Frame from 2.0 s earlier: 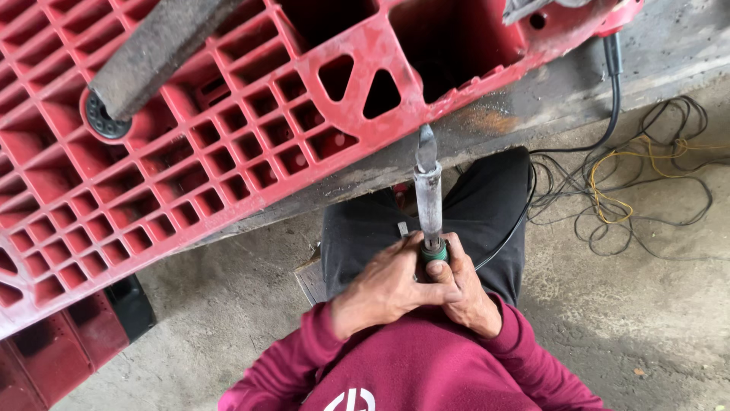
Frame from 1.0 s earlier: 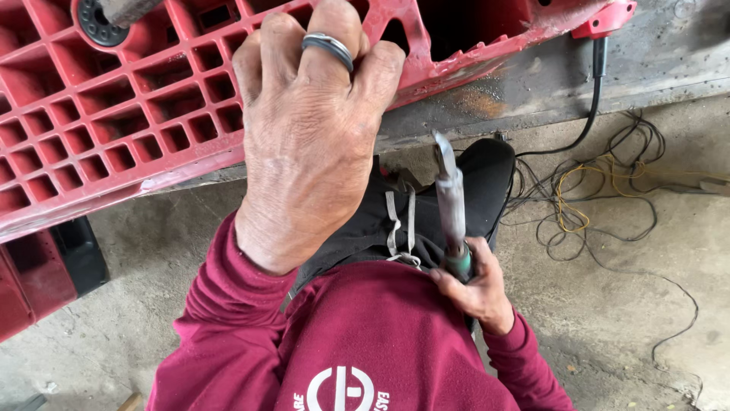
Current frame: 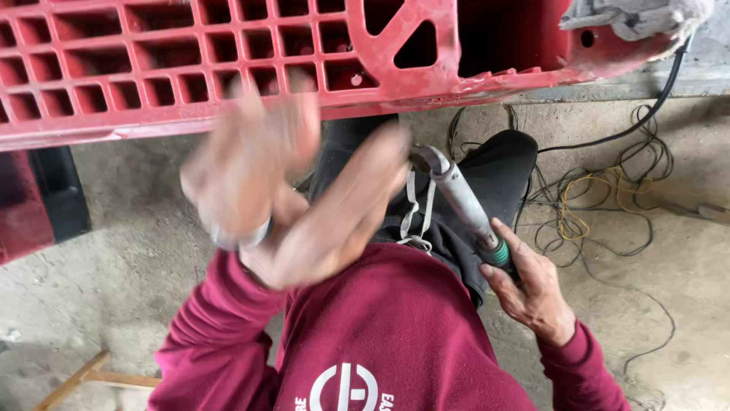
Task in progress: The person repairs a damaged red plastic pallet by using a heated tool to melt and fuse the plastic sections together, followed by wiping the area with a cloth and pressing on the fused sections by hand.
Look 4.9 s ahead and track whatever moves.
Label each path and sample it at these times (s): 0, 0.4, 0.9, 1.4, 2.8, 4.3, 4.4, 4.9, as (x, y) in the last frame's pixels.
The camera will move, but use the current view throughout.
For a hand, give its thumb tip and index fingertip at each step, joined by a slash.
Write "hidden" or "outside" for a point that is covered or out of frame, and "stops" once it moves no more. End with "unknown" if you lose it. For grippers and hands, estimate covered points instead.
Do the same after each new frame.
soldering iron with green handle: (470, 211) (483, 190) (521, 184) (542, 189) (550, 187) (490, 186) (477, 184) (487, 184)
left hand: (370, 163)/(370, 139) (485, 267)/(499, 248) (556, 249)/(573, 236) (578, 267)/(590, 262) (581, 264)/(598, 248) (517, 254)/(527, 244) (502, 250)/(514, 236) (512, 247)/(525, 232)
right hand: (484, 266)/(497, 221) (508, 256)/(526, 210) (573, 259)/(595, 201) (604, 267)/(636, 211) (600, 266)/(647, 211) (529, 259)/(544, 205) (514, 251)/(526, 200) (520, 246)/(539, 200)

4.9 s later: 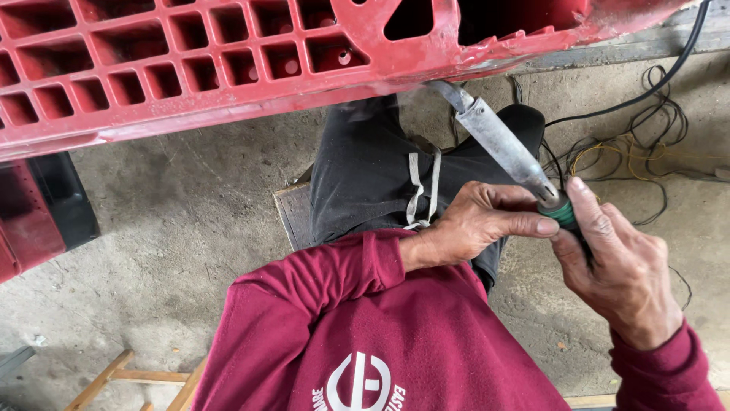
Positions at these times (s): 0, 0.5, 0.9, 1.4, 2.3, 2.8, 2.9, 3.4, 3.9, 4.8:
soldering iron with green handle: (517, 163) (528, 157) (532, 154) (520, 157) (538, 156) (542, 154) (531, 151) (541, 165) (567, 155) (580, 143)
left hand: (545, 229)/(557, 212) (558, 225)/(567, 209) (561, 223)/(572, 202) (553, 224)/(562, 207) (566, 230)/(574, 209) (567, 230)/(575, 206) (558, 227)/(567, 205) (576, 233)/(582, 213) (618, 229)/(618, 218) (634, 221)/(644, 206)
right hand: (556, 227)/(580, 178) (572, 219)/(601, 174) (575, 218)/(604, 168) (563, 213)/(590, 169) (574, 225)/(612, 175) (572, 219)/(613, 174) (562, 218)/(602, 170) (586, 230)/(615, 173) (640, 226)/(662, 174) (662, 224)/(690, 165)

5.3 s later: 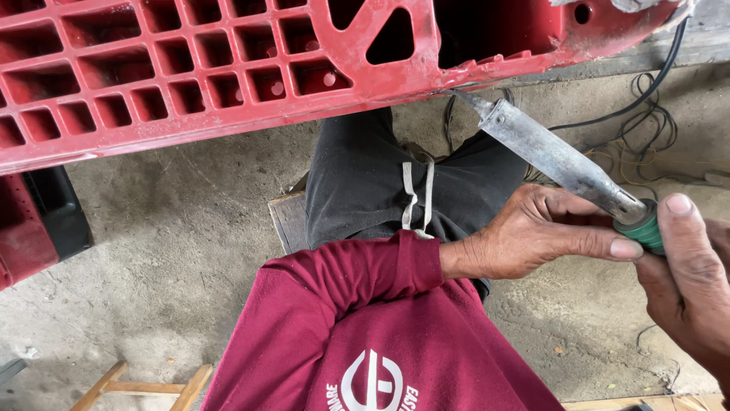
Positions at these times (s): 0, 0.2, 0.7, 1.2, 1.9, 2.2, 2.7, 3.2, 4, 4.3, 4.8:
soldering iron with green handle: (570, 169) (568, 170) (576, 176) (564, 172) (453, 180) (446, 169) (439, 167) (439, 166) (460, 179) (475, 169) (513, 166)
left hand: (618, 251)/(626, 237) (615, 253)/(623, 239) (619, 260)/(628, 244) (613, 257)/(618, 242) (458, 240)/(445, 225) (453, 231)/(437, 224) (448, 224)/(435, 219) (452, 225)/(438, 218) (472, 234)/(478, 213) (494, 230)/(505, 204) (530, 234)/(537, 214)
right hand: (632, 248)/(665, 193) (635, 252)/(675, 196) (645, 262)/(686, 204) (623, 252)/(667, 193) (456, 235)/(464, 200) (451, 231)/(456, 195) (448, 225)/(452, 187) (454, 223)/(458, 184) (475, 230)/(493, 195) (495, 219)/(521, 185) (534, 226)/(569, 189)

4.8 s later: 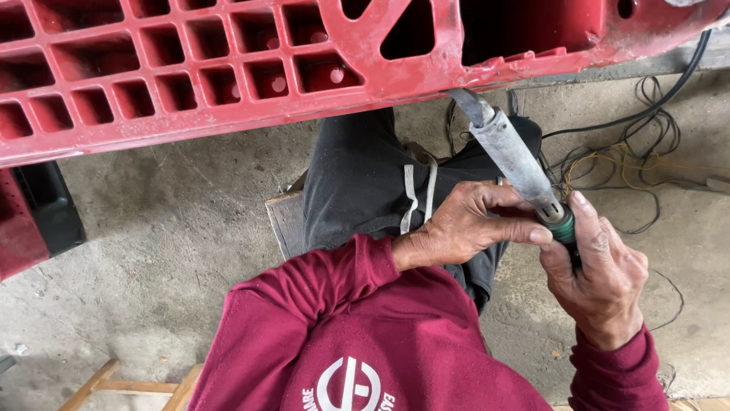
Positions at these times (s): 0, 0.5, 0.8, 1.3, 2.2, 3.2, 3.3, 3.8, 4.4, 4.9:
soldering iron with green handle: (522, 169) (541, 171) (513, 166) (521, 164) (530, 166) (460, 171) (459, 182) (444, 173) (453, 172) (453, 167)
left hand: (539, 239)/(545, 218) (543, 243)/(554, 216) (518, 230)/(527, 200) (538, 227)/(543, 199) (551, 234)/(557, 209) (473, 235)/(469, 217) (469, 243)/(463, 223) (455, 235)/(450, 218) (459, 235)/(454, 218) (459, 236)/(447, 225)
right hand: (543, 230)/(581, 194) (543, 235)/(589, 193) (515, 219)/(556, 184) (529, 218)/(573, 180) (545, 223)/(590, 183) (471, 225)/(488, 190) (463, 234)/(480, 198) (445, 231)/(464, 192) (447, 230)/(472, 194) (451, 234)/(461, 195)

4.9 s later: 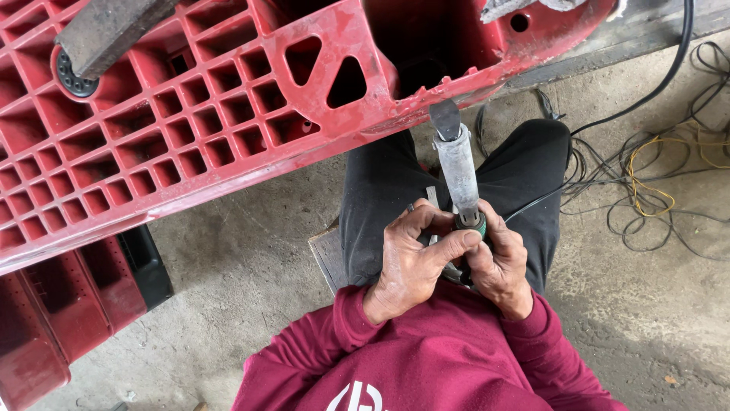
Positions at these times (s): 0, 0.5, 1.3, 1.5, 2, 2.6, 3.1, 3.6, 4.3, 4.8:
soldering iron with green handle: (460, 176) (451, 184) (468, 180) (459, 180) (452, 182) (438, 187) (485, 176) (467, 179) (512, 169) (526, 170)
left hand: (473, 240)/(461, 231) (473, 241)/(463, 225) (482, 241)/(466, 224) (477, 237)/(463, 225) (473, 241)/(461, 229) (467, 240)/(457, 231) (497, 234)/(483, 217) (483, 233)/(475, 221) (546, 229)/(556, 206) (560, 233)/(568, 213)
right hand: (471, 240)/(475, 201) (466, 240)/(482, 197) (480, 240)/(489, 201) (475, 240)/(481, 200) (472, 248)/(476, 201) (461, 245)/(469, 203) (496, 228)/(504, 194) (486, 228)/(491, 192) (548, 224)/(568, 182) (570, 226)/(593, 178)

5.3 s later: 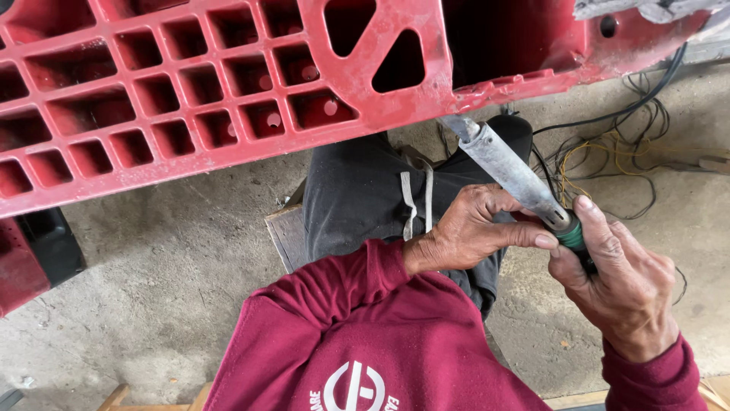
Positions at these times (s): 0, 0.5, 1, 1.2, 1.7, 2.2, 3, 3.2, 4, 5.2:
soldering iron with green handle: (518, 182) (549, 177) (558, 174) (541, 173) (501, 182) (464, 178) (471, 180) (495, 179) (482, 179) (484, 183)
left hand: (548, 243)/(557, 223) (570, 242)/(581, 222) (573, 243)/(583, 219) (558, 243)/(563, 219) (508, 250)/(506, 226) (481, 237)/(481, 213) (490, 241)/(499, 215) (513, 242)/(522, 218) (504, 244)/(510, 219) (518, 243)/(524, 224)
right hand: (557, 237)/(589, 194) (576, 236)/(621, 193) (577, 232)/(629, 192) (560, 233)/(603, 190) (517, 238)/(538, 201) (490, 227)/(506, 190) (497, 233)/(521, 194) (516, 234)/(544, 195) (509, 233)/(532, 198) (530, 241)/(558, 187)

